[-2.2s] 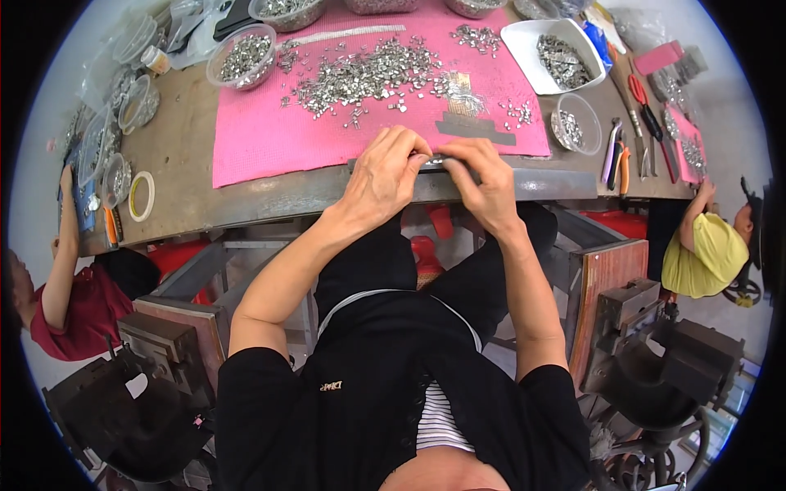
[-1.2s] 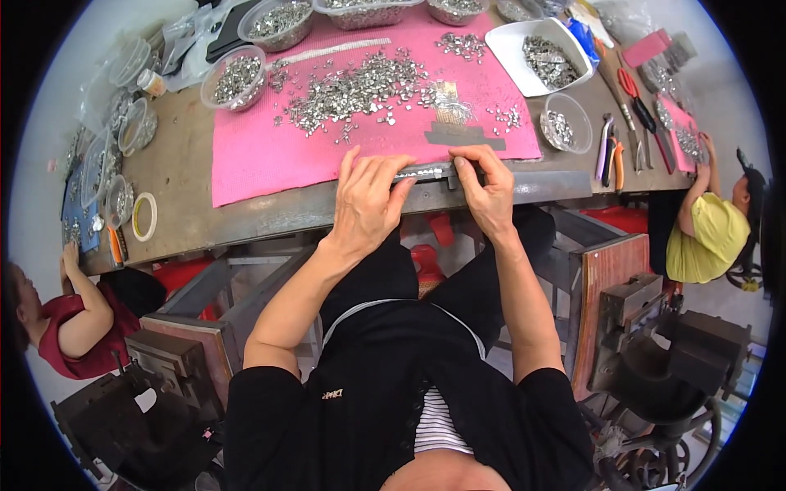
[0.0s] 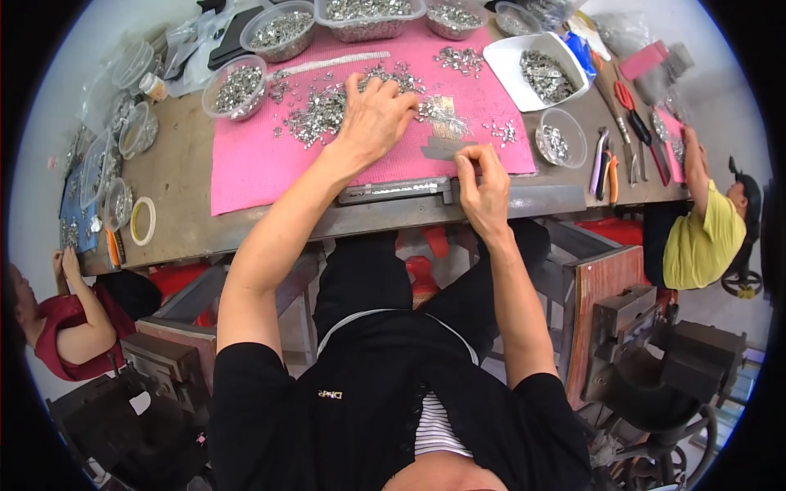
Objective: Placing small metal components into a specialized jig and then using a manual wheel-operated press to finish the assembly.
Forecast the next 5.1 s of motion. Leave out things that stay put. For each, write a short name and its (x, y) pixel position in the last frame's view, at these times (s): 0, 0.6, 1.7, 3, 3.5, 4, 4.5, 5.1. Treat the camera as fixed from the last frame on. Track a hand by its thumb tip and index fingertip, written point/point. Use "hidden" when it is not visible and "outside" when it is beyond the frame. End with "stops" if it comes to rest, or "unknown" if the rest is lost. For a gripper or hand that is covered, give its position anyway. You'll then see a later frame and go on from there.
silver metal link band: (403, 188) (403, 188) (409, 187) (430, 186) (411, 186) (392, 187) stops
left hand: (412, 115)/(415, 107) (424, 118)/(431, 117) (396, 177)/(395, 173) (414, 191)/(415, 185) (415, 194)/(412, 183) (344, 148)/(337, 143) (342, 149)/(339, 147) (332, 168)/(329, 165)
right hand: (459, 157)/(462, 155) (455, 163)/(458, 161) (427, 183)/(432, 179) (449, 174)/(446, 167) (420, 150)/(416, 142) (355, 141)/(361, 134) (390, 184)/(390, 181) (392, 186)/(392, 180)

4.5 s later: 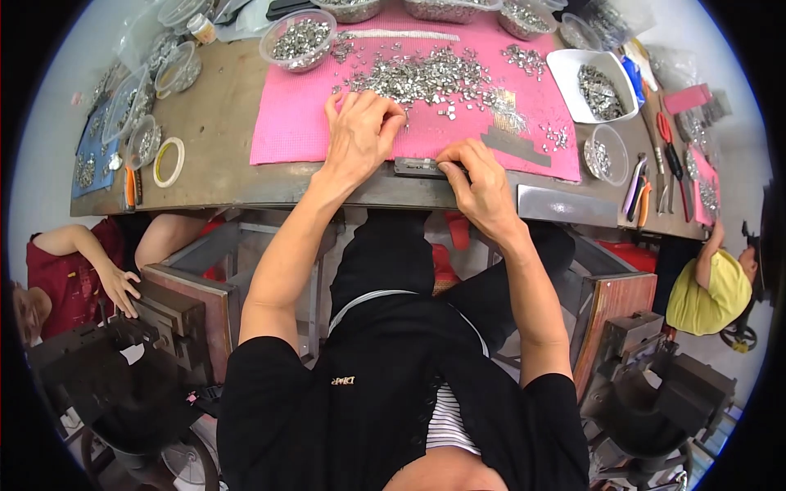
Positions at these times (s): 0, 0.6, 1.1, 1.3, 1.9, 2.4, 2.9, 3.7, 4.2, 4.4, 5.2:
left hand: (399, 121)/(397, 118) (386, 137)/(384, 134) (412, 151)/(411, 145) (431, 165)/(429, 159) (433, 170)/(432, 162) (410, 132)/(411, 123) (408, 121)/(405, 115) (441, 169)/(440, 162) (443, 175)/(441, 165) (433, 169)/(435, 151) (355, 89)/(355, 81)
right hand: (445, 164)/(446, 161) (446, 167)/(448, 160) (448, 168)/(447, 162) (464, 158)/(461, 149) (418, 126)/(415, 119) (440, 130)/(450, 126) (443, 134)/(446, 131) (459, 172)/(462, 164) (462, 170)/(461, 163) (442, 133)/(431, 124) (413, 123)/(423, 115)

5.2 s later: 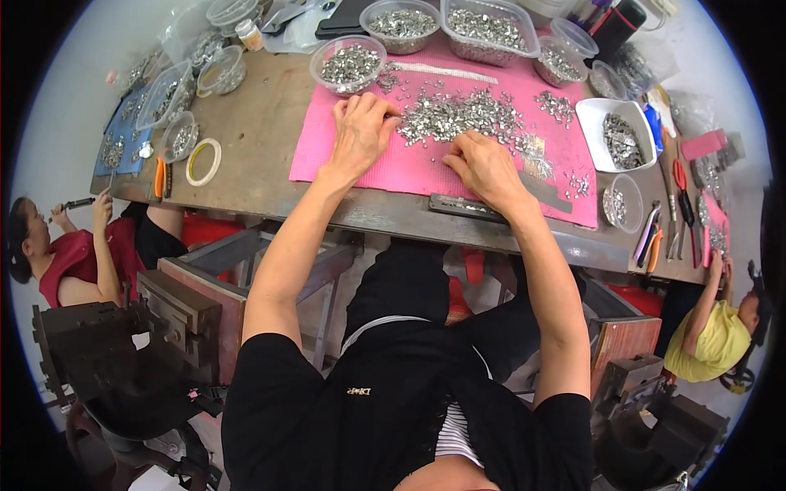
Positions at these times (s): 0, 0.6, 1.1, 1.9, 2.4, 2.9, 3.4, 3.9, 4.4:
silver metal link band: (474, 206) (474, 206) (474, 206) (474, 206) (484, 209) (492, 210) (479, 207) stops
left hand: (395, 121)/(396, 113) (447, 166)/(450, 161) (418, 171)/(422, 164) (407, 168)/(408, 162) (473, 204)/(474, 199) (481, 208)/(481, 203) (454, 197)/(456, 188) (422, 165)/(419, 160) (402, 103)/(405, 97)
right hand: (448, 160)/(458, 154) (483, 165)/(485, 161) (457, 171)/(455, 163) (491, 187)/(495, 185) (495, 212)/(498, 207) (512, 200)/(511, 195) (456, 157)/(449, 149) (464, 159)/(469, 157) (500, 211)/(505, 207)

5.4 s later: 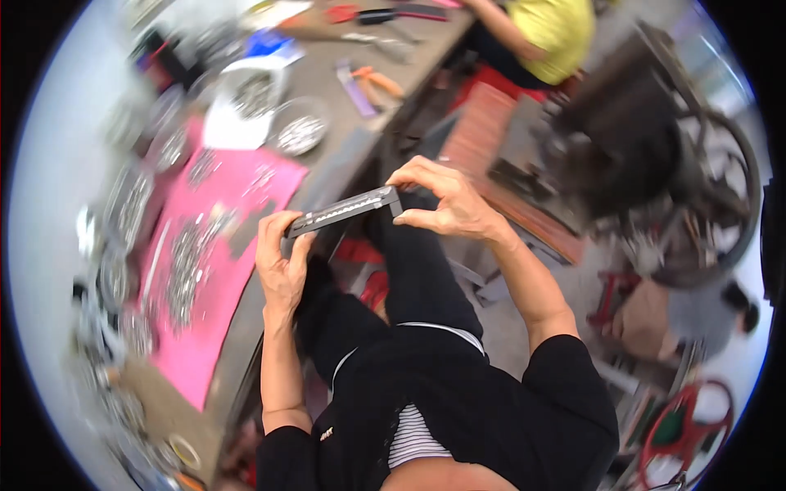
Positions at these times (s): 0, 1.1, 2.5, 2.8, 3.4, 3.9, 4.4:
long hinged steel jig: (345, 211) (543, 156) hidden hidden (539, 156) (486, 151) (287, 245)
large black press handwheel: (698, 196) (700, 214) (697, 218) (697, 216) (696, 219) (685, 217) (685, 217)
silver metal link band: (350, 209) (541, 154) hidden hidden (536, 155) (486, 153) (289, 244)
left hand: (311, 233)/(302, 215) (541, 164)/(531, 132) unknown
right hand: (401, 222)/(394, 187) (685, 302)/(695, 311) (749, 209)/(747, 223) (729, 262)/(737, 264) unknown

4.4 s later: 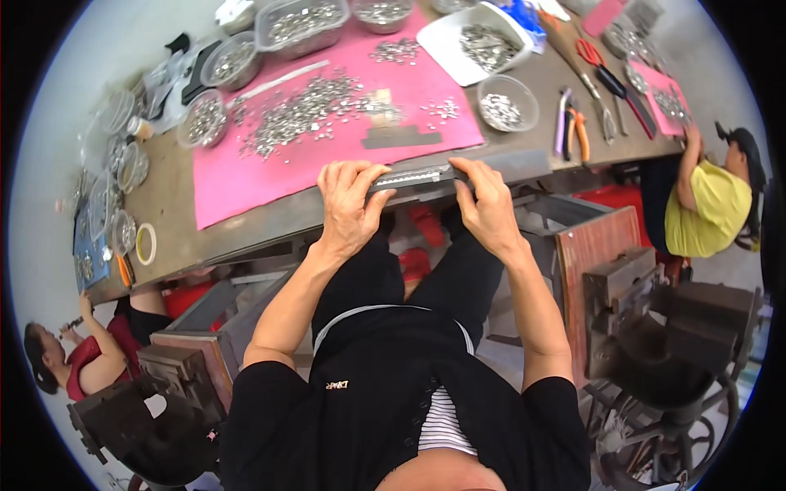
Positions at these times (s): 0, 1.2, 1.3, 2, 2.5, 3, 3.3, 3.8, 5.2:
long hinged steel jig: (414, 179) (352, 175) (353, 175) (346, 177) (347, 176) (347, 176) (347, 176) (347, 176) (357, 172)
silver metal link band: (411, 178) (363, 168) (363, 168) (380, 163) (377, 169) (378, 171) (402, 146) (484, 46) hidden
left hand: (391, 193)/(386, 172) (267, 218)/(278, 209) (271, 217)/(282, 210) (375, 174)/(369, 153) (371, 174)/(374, 173) (375, 179)/(376, 176) (377, 191)/(383, 171) (403, 142)/(412, 121) (368, 176)/(364, 169)
right hand: (460, 184)/(455, 161) (395, 176)/(400, 149) (395, 176)/(400, 149) (390, 158)/(385, 153) (389, 174)/(386, 166) (385, 177)/(385, 168) (418, 121)/(419, 123) (456, 113)/(451, 97) (449, 128)/(450, 124)

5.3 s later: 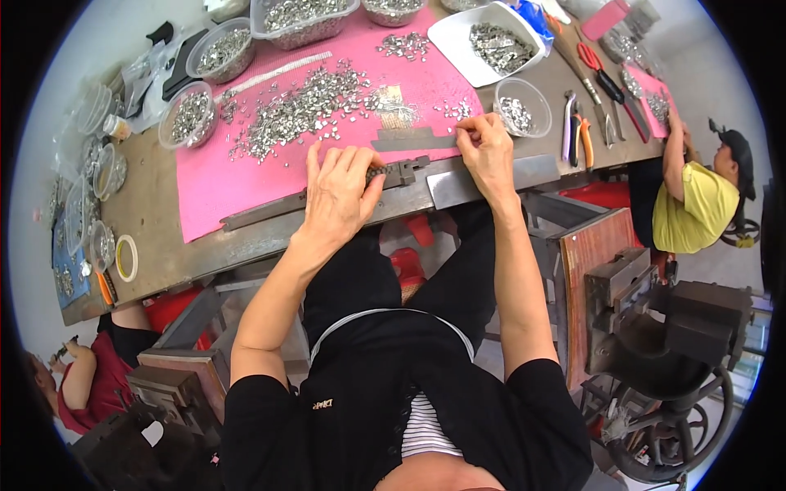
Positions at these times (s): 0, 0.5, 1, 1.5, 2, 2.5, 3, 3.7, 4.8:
long hinged steel jig: (383, 177) (375, 177) (375, 177) (363, 185) (365, 181) stops
left hand: (380, 175)/(378, 168) (447, 126)/(442, 121) (419, 123)/(420, 117) (371, 175)/(370, 167) (386, 174)/(385, 168) (357, 166)/(354, 159) (289, 165)/(284, 160) (333, 182)/(329, 178) (292, 155)/(269, 127)
right hand: (460, 129)/(461, 124) (460, 131)/(462, 125) (461, 126)/(465, 123) (395, 175)/(395, 166) (451, 132)/(446, 125) (513, 109)/(516, 107) (422, 125)/(419, 118) (374, 138)/(372, 133) (408, 166)/(410, 159)

